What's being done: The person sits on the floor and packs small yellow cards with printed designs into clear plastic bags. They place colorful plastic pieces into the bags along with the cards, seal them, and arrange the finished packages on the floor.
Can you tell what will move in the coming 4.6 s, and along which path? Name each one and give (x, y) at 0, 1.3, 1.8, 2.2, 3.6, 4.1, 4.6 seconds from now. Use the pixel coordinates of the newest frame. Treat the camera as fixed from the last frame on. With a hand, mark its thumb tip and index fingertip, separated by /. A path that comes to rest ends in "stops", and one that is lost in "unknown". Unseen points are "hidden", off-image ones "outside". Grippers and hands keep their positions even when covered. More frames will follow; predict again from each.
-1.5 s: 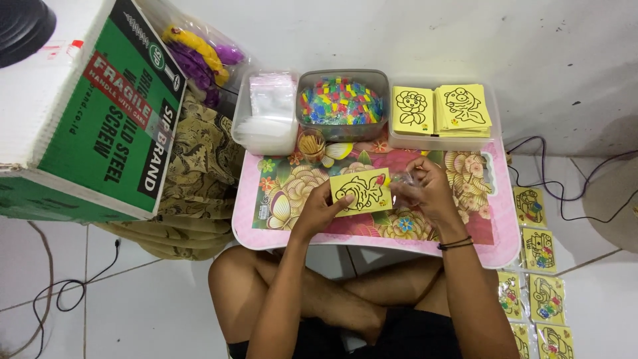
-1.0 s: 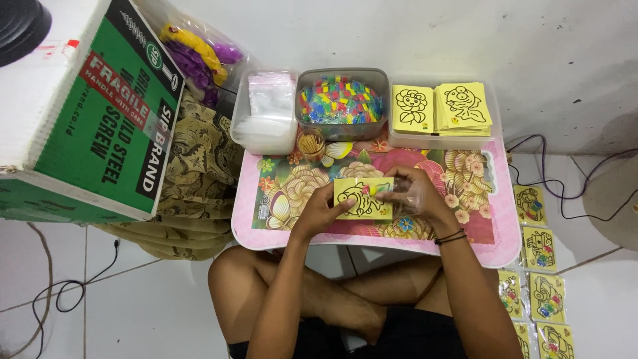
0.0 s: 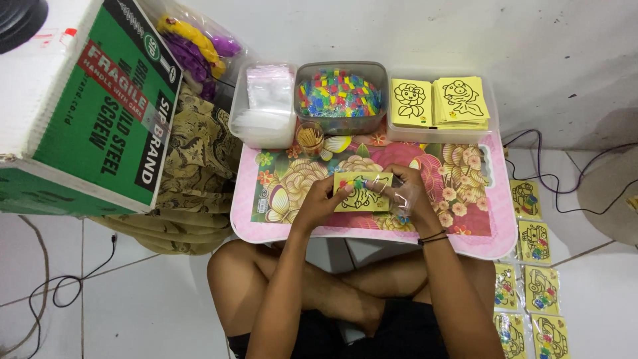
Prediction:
bagged yellow fish card with colorful pieces: (362, 191) (367, 202) (370, 196) (367, 195) (567, 322) (539, 323) (541, 318)
left hand: (347, 189)/(348, 193) (343, 183)/(334, 152) (346, 179)/(344, 162) (346, 184)/(338, 159) (349, 183)/(349, 174) (344, 183)/(346, 178) (343, 185)/(343, 181)
right hand: (368, 189)/(377, 184) (383, 189)/(386, 164) (386, 176)/(389, 183) (385, 180)/(389, 159) (585, 318)/(596, 333) (556, 322)/(565, 310) (526, 321)/(540, 316)

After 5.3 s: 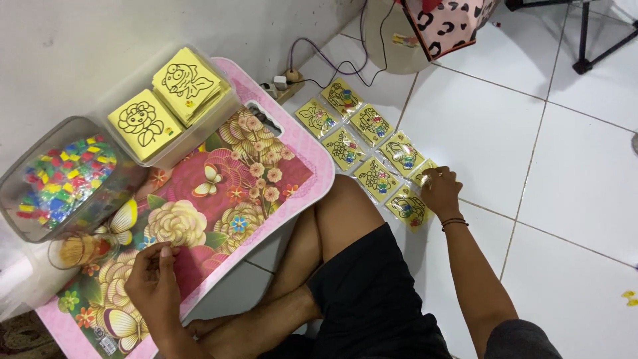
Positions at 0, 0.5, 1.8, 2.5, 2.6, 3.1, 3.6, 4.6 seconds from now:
clear plastic bag: hidden hidden outside (59, 283) (104, 279) (170, 289) (181, 264) (170, 265)
left hand: (168, 251)/(167, 247) (168, 249)/(175, 244) (145, 270)/(148, 267) (147, 266)/(162, 265) (74, 313)/(125, 264) (162, 268)/(163, 271) (165, 264)/(169, 258) (167, 264)/(168, 266)
right hand: (427, 189)/(424, 175) (363, 132)/(357, 120) (9, 264)/outside (127, 266)/(115, 273) (173, 267)/(166, 273) (164, 244)/(161, 239) (187, 237)/(193, 236) (173, 253)/(154, 213)

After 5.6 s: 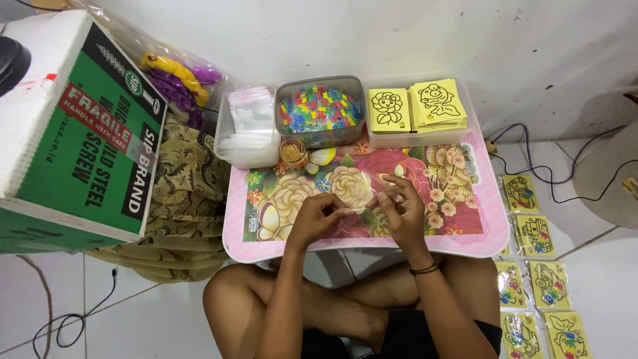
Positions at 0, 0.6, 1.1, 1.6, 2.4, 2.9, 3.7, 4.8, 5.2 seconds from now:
yellow flower card: (389, 110) (389, 110) (389, 110) (389, 110) (385, 110) (426, 142) (409, 177) (378, 202) (368, 208)
clear plastic bag: (354, 210) (355, 212) (345, 222) (345, 223) (345, 223) (343, 223) (346, 219) (352, 219) (354, 221)
right hand: (382, 194)/(383, 177) (389, 192)/(387, 180) (405, 182)/(420, 172) (396, 134)/(389, 123) (403, 121)/(393, 121) (440, 173)/(433, 144) (422, 193)/(444, 165) (398, 201)/(401, 182) (392, 204)/(390, 193)

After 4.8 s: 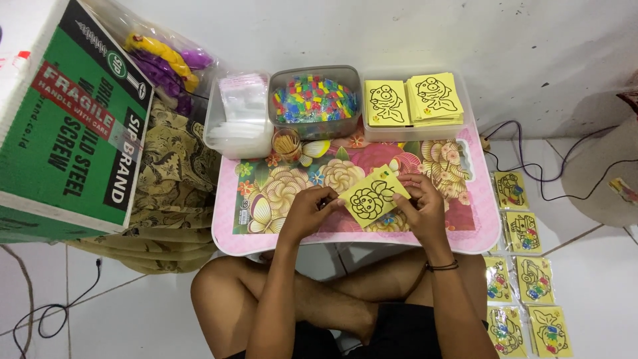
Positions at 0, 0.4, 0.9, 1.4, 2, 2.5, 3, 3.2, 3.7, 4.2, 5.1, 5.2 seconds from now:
yellow flower card: (375, 196) (365, 202) (359, 206) (357, 206) (357, 187) (349, 188) (350, 188) (349, 186) (351, 189) (344, 185) stops
clear plastic bag: (348, 213) (350, 215) (357, 207) (360, 205) (364, 186) (360, 188) (361, 188) (361, 186) (364, 189) (357, 184) stops
left hand: (343, 203)/(338, 206) (343, 203)/(337, 206) (343, 204)/(336, 206) (336, 194)/(340, 192) (339, 198)/(330, 205) (335, 192)/(331, 197) (337, 192)/(331, 199) (335, 191)/(329, 199) (336, 193)/(329, 201) (330, 188)/(327, 194) stops
right hand: (395, 196)/(399, 176) (389, 198)/(387, 187) (378, 212)/(380, 192) (384, 205)/(384, 190) (390, 195)/(391, 184) (394, 199)/(400, 200) (403, 191)/(422, 169) (397, 194)/(417, 164) (394, 200)/(414, 159) (408, 189)/(426, 161) (353, 96)/(350, 95) (352, 91)/(347, 97)

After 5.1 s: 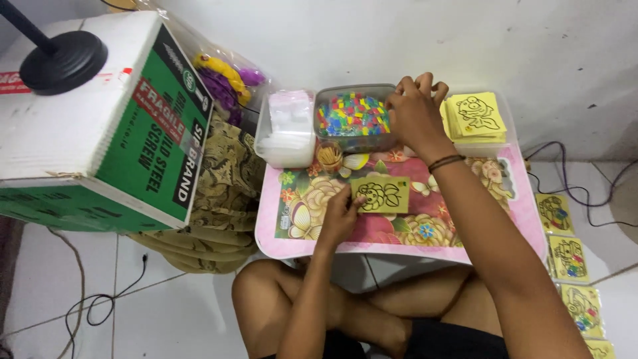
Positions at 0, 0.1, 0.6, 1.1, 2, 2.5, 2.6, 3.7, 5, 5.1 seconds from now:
handful of colorful plastic pieces: hidden hidden (363, 102) hidden hidden hidden hidden (392, 125) hidden hidden
small wooden stick: hidden hidden hidden hidden (332, 147) (331, 140) (332, 140) (370, 124) hidden hidden
right hand: (394, 111)/(391, 111) (392, 107)/(387, 112) (371, 102)/(360, 101) (337, 153)/(337, 154) (340, 156)/(340, 156) (339, 141)/(339, 139) (339, 142)/(337, 140) (373, 127)/(373, 123) (405, 192)/(407, 184) (406, 190)/(407, 184)

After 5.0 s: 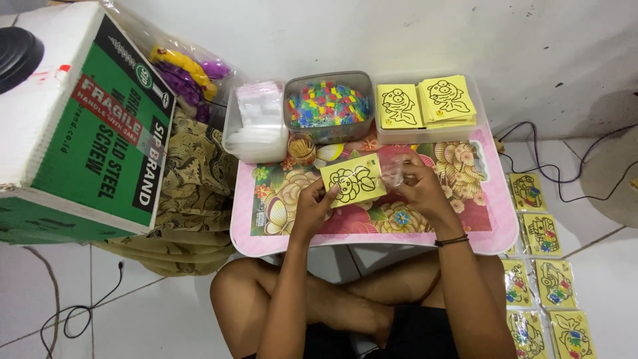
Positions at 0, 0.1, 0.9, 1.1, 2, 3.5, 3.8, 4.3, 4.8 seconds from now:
left hand: (338, 187)/(340, 191) (339, 187)/(340, 191) (349, 192)/(348, 191) (351, 197)/(345, 189) (344, 191)/(338, 180) (343, 192)/(338, 181) (343, 192)/(338, 180) (340, 192)/(336, 181) (337, 189)/(332, 174)
right hand: (381, 182)/(383, 174) (383, 180)/(383, 174) (380, 197)/(378, 188) (380, 199)/(380, 193) (405, 178)/(378, 174) (398, 183)/(371, 188) (395, 186)/(367, 193) (390, 189)/(367, 194) (419, 112)/(407, 129)

